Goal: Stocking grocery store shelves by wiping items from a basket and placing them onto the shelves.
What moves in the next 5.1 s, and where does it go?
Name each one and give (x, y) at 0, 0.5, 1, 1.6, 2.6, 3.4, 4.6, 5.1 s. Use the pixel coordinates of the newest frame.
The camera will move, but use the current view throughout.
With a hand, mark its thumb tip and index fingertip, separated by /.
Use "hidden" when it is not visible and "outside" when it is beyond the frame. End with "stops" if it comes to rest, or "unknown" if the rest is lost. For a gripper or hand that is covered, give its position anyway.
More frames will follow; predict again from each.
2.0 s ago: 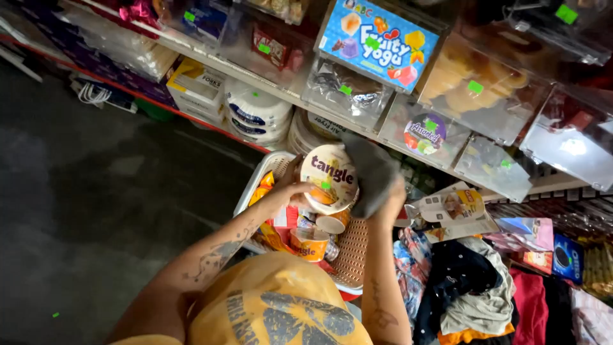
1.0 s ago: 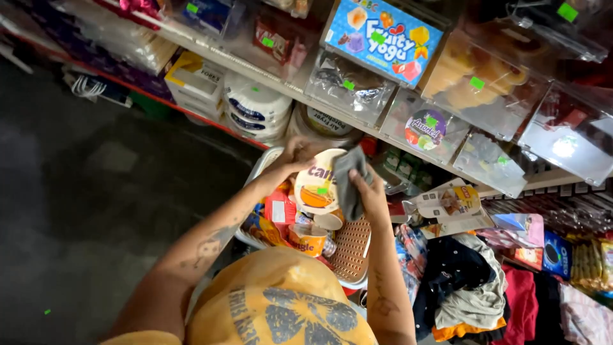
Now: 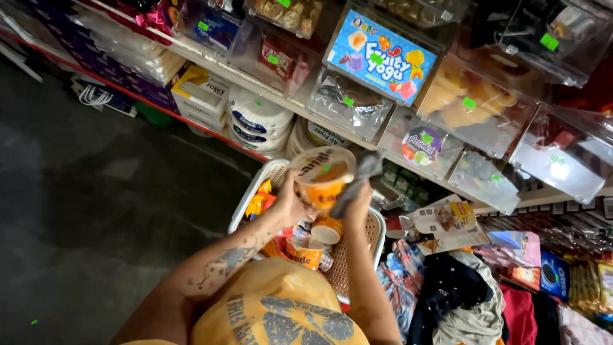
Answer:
gray cleaning cloth: (358, 180) (342, 149) (329, 157) (350, 179) (329, 167) (357, 181) (326, 154) (347, 177)
orange Tangle noodle cup: (323, 178) (326, 193) (338, 174) (323, 182) (310, 154) (317, 166) (315, 190) (316, 183)
left hand: (303, 161)/(307, 181) (332, 160)/(332, 152) (305, 150)/(312, 146) (325, 193)/(323, 140) (286, 149)/(297, 158) (300, 146)/(295, 149) (329, 186)/(312, 130) (310, 162)/(309, 153)
right hand: (367, 182)/(351, 184) (332, 161)/(343, 141) (309, 189)/(311, 165) (361, 172)/(359, 160) (296, 192)/(297, 175) (325, 169)/(332, 151) (307, 163)/(315, 168) (354, 175)/(358, 164)

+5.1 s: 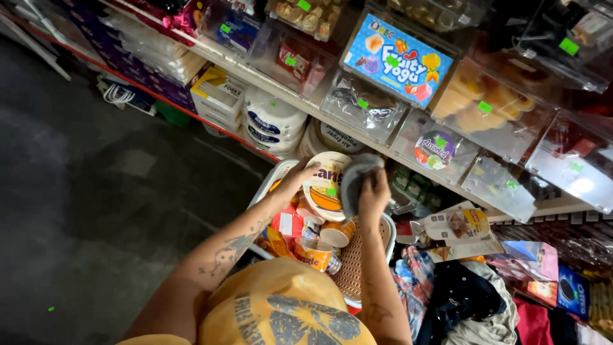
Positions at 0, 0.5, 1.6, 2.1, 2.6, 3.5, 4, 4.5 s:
gray cleaning cloth: (357, 180) (342, 165) (365, 188) (348, 174) (338, 185) (355, 208) (372, 160) (351, 164)
orange Tangle noodle cup: (327, 185) (343, 184) (336, 188) (335, 186) (326, 183) (339, 169) (343, 183) (330, 171)
left hand: (321, 164)/(321, 155) (325, 146)/(331, 146) (328, 150)/(332, 147) (330, 199)/(338, 141) (336, 204)/(331, 138) (318, 143)/(320, 147) (344, 156)/(354, 146) (318, 144)/(324, 139)
right hand: (364, 179)/(368, 168) (323, 188)/(325, 180) (380, 188)/(364, 185) (335, 184)/(343, 168) (342, 167)/(343, 165) (391, 192)/(368, 178) (352, 157)/(363, 140) (339, 188)/(330, 171)

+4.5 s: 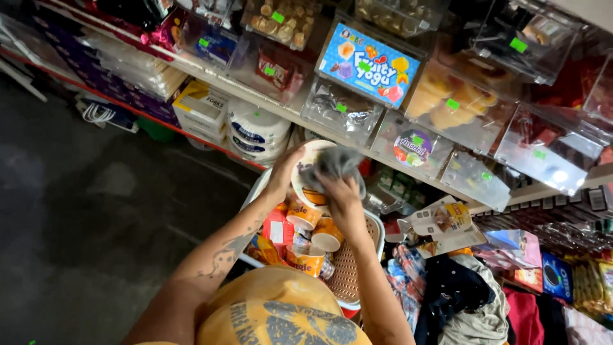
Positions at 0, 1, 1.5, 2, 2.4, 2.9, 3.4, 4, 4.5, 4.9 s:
gray cleaning cloth: (335, 167) outside outside (369, 258) (324, 274) (334, 281) (323, 211) (335, 201) (323, 186) (317, 192)
orange Tangle noodle cup: (316, 174) outside outside hidden hidden hidden hidden hidden hidden hidden
orange Tangle noodle cup: (305, 260) (305, 260) (305, 260) (305, 260) (310, 254) (318, 251) (314, 216) (311, 200) (301, 200) (307, 195)
left hand: (302, 149)/(307, 144) outside outside (351, 210)/(363, 205) (305, 258)/(301, 250) (308, 245)/(290, 240) (306, 235)/(302, 204) (304, 224)/(301, 184) (313, 196)/(295, 182) (301, 188)/(287, 176)
right hand: (325, 190)/(316, 174) outside outside (377, 233)/(379, 229) (327, 245)/(344, 253) (337, 255)/(336, 253) (317, 208)/(317, 200) (335, 183)/(335, 181) (326, 179)/(335, 160) (319, 194)/(322, 168)

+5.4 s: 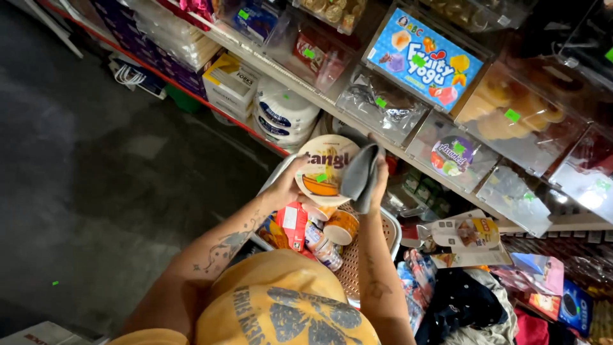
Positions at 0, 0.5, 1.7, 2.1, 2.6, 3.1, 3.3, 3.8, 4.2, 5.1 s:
gray cleaning cloth: (361, 175) (351, 173) (314, 193) (317, 191) (337, 166) (335, 172) (316, 185) (343, 209) (349, 199) (360, 175)
orange Tangle noodle cup: (327, 170) (319, 163) (319, 176) (323, 182) (328, 190) (322, 175) (323, 160) (330, 172) (340, 175) (344, 177)
left hand: (307, 155)/(315, 160) (301, 152)/(323, 169) (312, 196)/(320, 159) (310, 190)/(317, 159) (312, 171)/(304, 167) (313, 160)/(306, 163) (299, 149)/(297, 154) (308, 150)/(315, 160) (320, 153)/(327, 169) (337, 158)/(332, 145)
right hand: (374, 150)/(364, 135) (361, 161)/(363, 152) (320, 165)/(327, 146) (304, 170)/(324, 155) (327, 177)/(344, 163) (338, 168)/(354, 155) (308, 193)/(315, 179) (342, 176)/(360, 168) (353, 172)/(366, 167) (364, 177)/(379, 155)

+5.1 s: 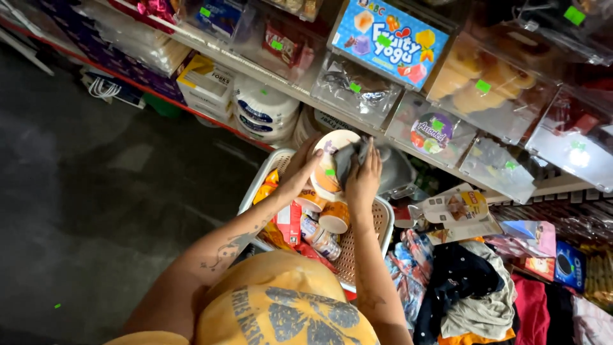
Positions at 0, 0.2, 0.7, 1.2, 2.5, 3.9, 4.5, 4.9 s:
gray cleaning cloth: (352, 161) (380, 167) (377, 172) (373, 173) (345, 170) hidden outside outside
orange Tangle noodle cup: (332, 166) (328, 152) (337, 171) (338, 183) (319, 160) hidden hidden hidden
left hand: (323, 146)/(319, 133) (306, 135)/(316, 145) (321, 154)/(333, 180) (331, 192)/(324, 156) (305, 138)/(301, 148) unknown
right hand: (357, 163)/(369, 139) (384, 172)/(393, 159) (378, 154)/(367, 156) (375, 159)/(370, 168) (340, 186)/(344, 177) unknown

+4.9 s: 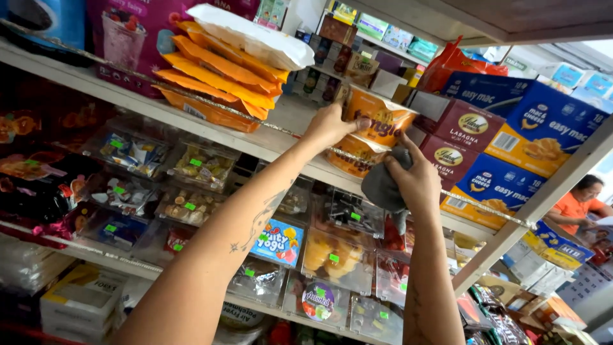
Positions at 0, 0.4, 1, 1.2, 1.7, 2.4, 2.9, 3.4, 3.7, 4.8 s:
gray cleaning cloth: (386, 184) (374, 308) outside outside outside outside (284, 344) outside outside outside
orange Tangle noodle cup: outside outside outside outside outside outside outside (255, 334) (255, 333) (251, 340)
left hand: (372, 125)/(346, 111) (343, 278)/(338, 249) outside outside outside outside outside/(250, 335) outside/(230, 328) outside/(232, 329) outside/(247, 326)
right hand: (382, 161)/(399, 137) (388, 283)/(389, 266) outside outside outside outside/(271, 338) (285, 340)/(297, 323) outside outside outside/(281, 336)

